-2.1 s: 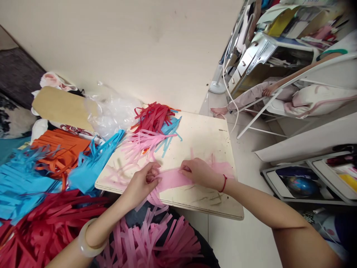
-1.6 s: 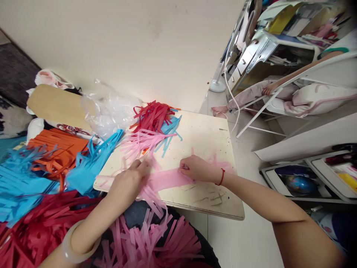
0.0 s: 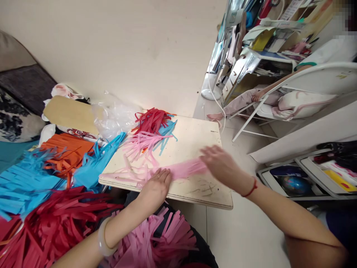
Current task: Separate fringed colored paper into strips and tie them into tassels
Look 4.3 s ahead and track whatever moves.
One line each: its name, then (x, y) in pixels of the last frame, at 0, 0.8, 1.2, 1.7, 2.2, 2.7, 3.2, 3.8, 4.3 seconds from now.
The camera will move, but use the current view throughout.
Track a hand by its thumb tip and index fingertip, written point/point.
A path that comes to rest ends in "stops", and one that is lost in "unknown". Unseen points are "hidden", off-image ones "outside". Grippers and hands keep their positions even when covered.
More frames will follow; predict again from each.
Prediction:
left hand: (165, 183)/(172, 173) (151, 187)/(155, 184) (165, 180)/(167, 177) (155, 186)/(153, 174) (158, 176)/(159, 177) (155, 168)/(151, 176) (167, 178)/(171, 166) (161, 179)/(168, 171) (158, 175)/(160, 174)
right hand: (206, 162)/(199, 163) (182, 181)/(173, 175) (174, 180)/(173, 176) (183, 175)/(181, 175) (180, 170)/(180, 173) (180, 164)/(184, 169) (178, 164)/(182, 166) (181, 181)/(176, 172) (176, 171)/(178, 172)

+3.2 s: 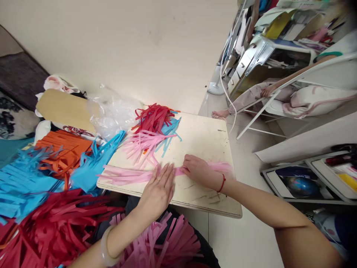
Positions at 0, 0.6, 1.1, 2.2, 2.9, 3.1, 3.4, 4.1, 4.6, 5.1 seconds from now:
pink fringed paper sheet: (175, 172) (174, 173) (170, 174) (166, 173) (168, 174) (169, 173) (169, 173) (167, 174) (171, 170) (163, 190)
left hand: (170, 183)/(174, 170) (163, 184)/(171, 174) (160, 180)/(162, 178) (157, 180)/(163, 175) (162, 177)/(163, 178) (159, 179)/(160, 180) (155, 177)/(154, 178) (156, 181)/(162, 176) (167, 176)/(169, 175) (159, 185)/(165, 172)
right hand: (182, 167)/(185, 169) (185, 186)/(180, 175) (180, 176)/(181, 176) (183, 177)/(171, 174) (175, 172)/(177, 173) (180, 170)/(183, 171) (183, 168)/(185, 170) (184, 171)/(173, 172) (176, 173)/(177, 172) (167, 204)/(164, 206)

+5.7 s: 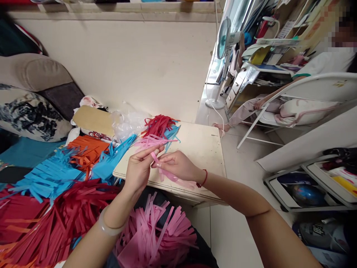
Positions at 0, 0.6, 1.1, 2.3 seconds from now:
pink fringed paper sheet: (158, 163) (144, 160) (148, 164) (164, 165)
left hand: (157, 151)/(157, 144) (120, 149)/(124, 154) (136, 150)/(143, 154) (160, 163)/(160, 154)
right hand: (155, 164)/(150, 168) (133, 121)/(133, 127) (125, 111)/(126, 112) (164, 159)/(161, 157)

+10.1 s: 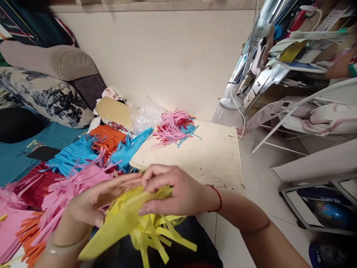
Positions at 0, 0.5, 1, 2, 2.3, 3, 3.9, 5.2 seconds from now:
yellow fringed paper sheet: (131, 210) (147, 177) (172, 153) (179, 160) (180, 160) (180, 158) (181, 160) (176, 159)
stack of yellow fringed paper: (153, 227) (133, 201) stops
right hand: (140, 217)/(150, 207) (162, 143)/(161, 148) (184, 140)/(187, 144) (186, 183)/(182, 171) (190, 162)/(193, 168) (186, 154)/(191, 158) (188, 154)/(194, 156) (187, 155)/(191, 160)

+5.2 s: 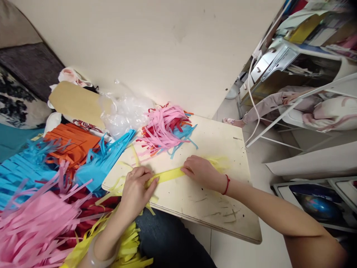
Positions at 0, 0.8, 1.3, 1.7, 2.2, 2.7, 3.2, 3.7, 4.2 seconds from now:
left hand: (157, 177)/(155, 180) (161, 183)/(171, 178) (158, 181)/(164, 177) (164, 179)/(166, 174) (157, 179)/(162, 177) (156, 175)/(155, 177) (156, 175)/(156, 174) (157, 180)/(161, 180) (156, 178)/(158, 180)
right hand: (182, 168)/(188, 173) (177, 174)/(173, 168) (182, 179)/(180, 173) (171, 174)/(173, 176) (183, 178)/(181, 178) (186, 171)/(188, 174) (184, 169)/(187, 169) (191, 174)/(184, 172) (172, 177)/(172, 177)

